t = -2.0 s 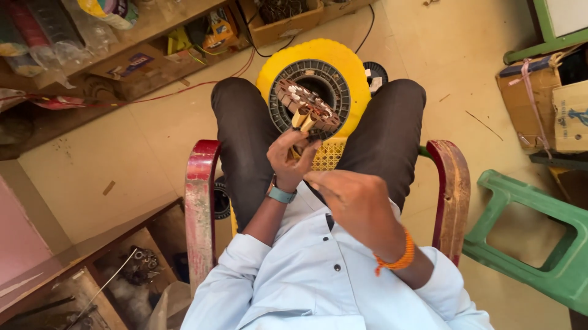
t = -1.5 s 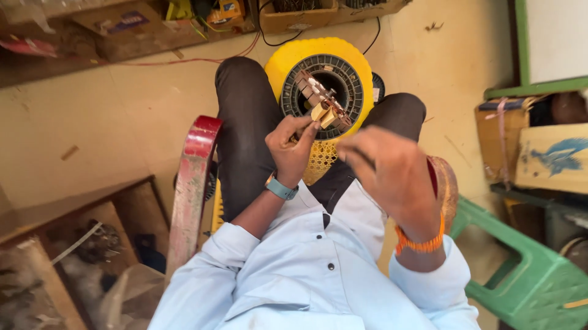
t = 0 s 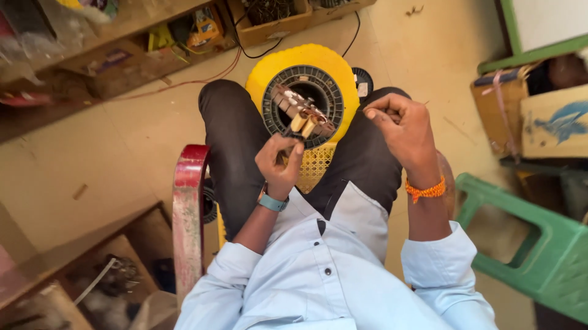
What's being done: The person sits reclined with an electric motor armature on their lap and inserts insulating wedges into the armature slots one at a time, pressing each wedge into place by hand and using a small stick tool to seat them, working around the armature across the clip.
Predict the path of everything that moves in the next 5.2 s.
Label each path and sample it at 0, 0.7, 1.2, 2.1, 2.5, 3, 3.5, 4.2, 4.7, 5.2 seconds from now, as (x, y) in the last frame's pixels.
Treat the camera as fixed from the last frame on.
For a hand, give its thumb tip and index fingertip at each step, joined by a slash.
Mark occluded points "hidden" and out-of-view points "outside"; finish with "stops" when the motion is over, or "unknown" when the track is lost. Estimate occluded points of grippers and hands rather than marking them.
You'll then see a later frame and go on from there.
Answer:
left hand: (301, 141)/(297, 142) (300, 137)/(293, 136) (299, 125)/(296, 118) (300, 144)/(309, 136) (305, 142)/(300, 132) (305, 140)/(298, 139) (298, 125)/(296, 125) (301, 123)/(297, 120) (311, 141)/(315, 130) (309, 143)/(309, 136)
right hand: (369, 111)/(368, 111) (294, 169)/(295, 163) (314, 128)/(314, 123) (373, 102)/(372, 101) (331, 164)/(324, 155) (313, 172)/(304, 165) (303, 132)/(311, 127) (356, 89)/(358, 93) (354, 141)/(355, 138) (314, 157)/(316, 151)

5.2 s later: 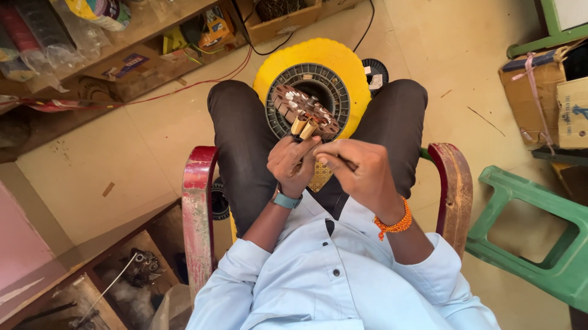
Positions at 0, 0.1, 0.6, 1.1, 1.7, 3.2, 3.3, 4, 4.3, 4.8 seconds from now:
round slotted motor armature: (305, 110) (307, 110) (308, 110) (310, 110) (313, 104) (317, 104) (316, 104) (312, 121) stops
thin copper wire: hidden hidden hidden hidden hidden (341, 101) (339, 100) (339, 119) (336, 125) (345, 128)
left hand: (316, 141)/(315, 134) (320, 141)/(315, 136) (333, 140)/(325, 137) (312, 137)/(308, 136) (313, 130)/(309, 127) (313, 117)/(308, 111) (310, 119)/(305, 112) (302, 151)/(317, 110) (289, 142)/(313, 122) (301, 134)/(312, 122)
right hand: (319, 157)/(321, 151) (328, 152)/(328, 149) (349, 154)/(345, 150) (325, 172)/(328, 168) (338, 132)/(334, 126) (353, 100)/(345, 97) (355, 96)/(346, 94) (347, 117)/(351, 118) (344, 121)/(348, 122) (351, 124)/(358, 126)

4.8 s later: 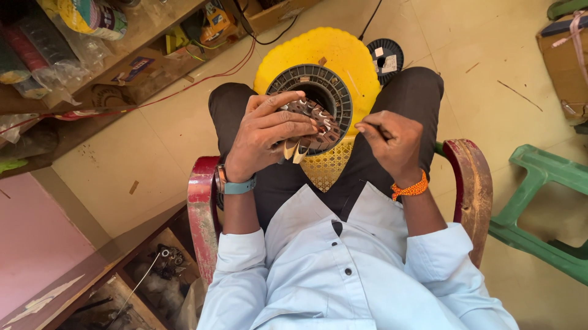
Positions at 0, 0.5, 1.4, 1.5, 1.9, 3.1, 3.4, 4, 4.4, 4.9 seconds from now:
round slotted motor armature: (313, 124) (309, 122) (312, 124) (310, 123) (309, 120) (310, 107) (311, 109) (306, 121) (298, 139) (307, 139)
thin copper wire: (351, 127) (341, 143) hidden hidden hidden hidden hidden hidden hidden hidden
left hand: (303, 138)/(313, 128) (293, 152)/(289, 120) (290, 144)/(295, 126) (291, 146)/(295, 125) (288, 145)/(297, 119) (326, 143)/(324, 146) (328, 141)/(324, 146) (317, 152)/(315, 156) (312, 167)/(306, 165) (314, 170)/(308, 172)
right hand: (357, 123)/(365, 125) (352, 147)/(348, 140) (333, 116)/(333, 113) (341, 129)/(339, 126) (344, 139)/(341, 132) (388, 123)/(389, 118) (379, 66)/(385, 61) (399, 51)/(406, 44) (443, 1)/(431, 2) (565, 30)/(566, 10)

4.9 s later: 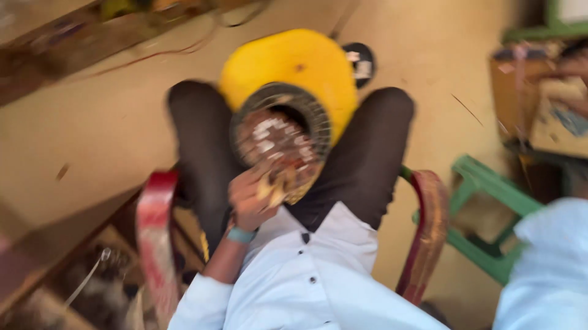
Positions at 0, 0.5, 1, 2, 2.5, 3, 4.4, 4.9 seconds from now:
round slotted motor armature: (278, 151) (292, 128) (288, 133) (298, 123) (303, 121) (287, 134) (276, 137) (280, 146)
thin copper wire: hidden (314, 166) (324, 191) (330, 107) (341, 120) (326, 149) hidden hidden
left hand: (284, 185)/(277, 187) (302, 173)/(299, 168) (306, 168)/(303, 162) (294, 145)/(297, 136) (298, 148)/(300, 141) (271, 155)/(274, 152) (267, 167)/(266, 165) (256, 164)/(265, 149)
right hand: (526, 77)/(530, 59) (323, 185)/(319, 164) (334, 211)/(337, 204) (342, 105)/(338, 102) (355, 121)/(349, 115) (345, 148)/(336, 142) (345, 164)/(321, 157) (345, 160)/(325, 154)

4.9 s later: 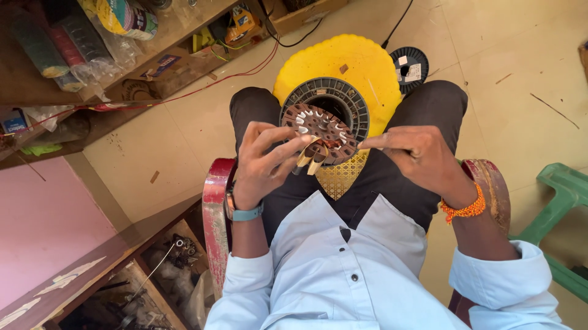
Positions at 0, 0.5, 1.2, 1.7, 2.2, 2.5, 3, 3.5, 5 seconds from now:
round slotted motor armature: (320, 134) (321, 134) (323, 135) (319, 133) (321, 137) (321, 136) (324, 134) (326, 134) (336, 119)
left hand: (299, 153)/(305, 135) (300, 151)/(310, 139) (301, 156)/(314, 142) (302, 157)/(309, 140) (304, 159)/(313, 135) (303, 153)/(317, 133) (309, 149)/(328, 137) (300, 145)/(325, 132) (329, 138)/(325, 134)
right hand: (386, 150)/(364, 143) (376, 154)/(360, 147) (323, 111)/(318, 108) (353, 149)/(345, 142) (360, 157)/(340, 147) (368, 155)/(345, 148) (372, 151)/(347, 140) (337, 191)/(334, 179) (357, 106)/(356, 102)

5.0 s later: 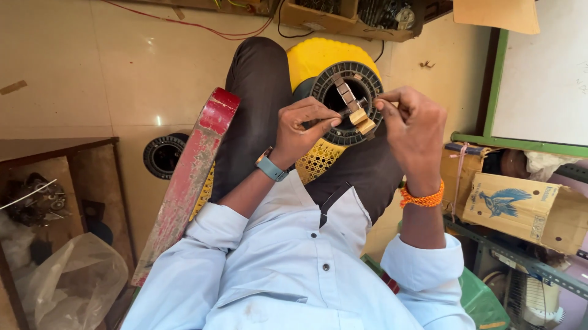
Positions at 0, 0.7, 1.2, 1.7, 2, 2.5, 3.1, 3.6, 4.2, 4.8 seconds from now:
round slotted motor armature: (354, 106) (331, 114) (324, 118) (336, 113) (338, 114) (338, 116) (343, 112) (348, 109) (333, 112) (339, 110)
thin copper wire: (372, 102) (357, 137) (347, 148) (347, 152) (350, 154) hidden hidden (376, 103) (362, 141) (359, 158)
left hand: (337, 121)/(337, 116) (312, 126)/(313, 122) (307, 128)/(301, 126) (315, 127)/(307, 101) (314, 128)/(343, 111) (319, 119)/(343, 112) (323, 139)/(323, 132) (328, 123)/(325, 120) (314, 126)/(313, 121) (304, 118)/(328, 90)
right hand: (383, 101)/(383, 98) (367, 147)/(363, 139) (361, 157)/(357, 148) (359, 163)/(356, 156) (363, 166)/(358, 158) (324, 155)/(323, 143) (333, 172)/(335, 160) (391, 97)/(386, 97) (374, 148)/(372, 140) (373, 172)/(369, 165)

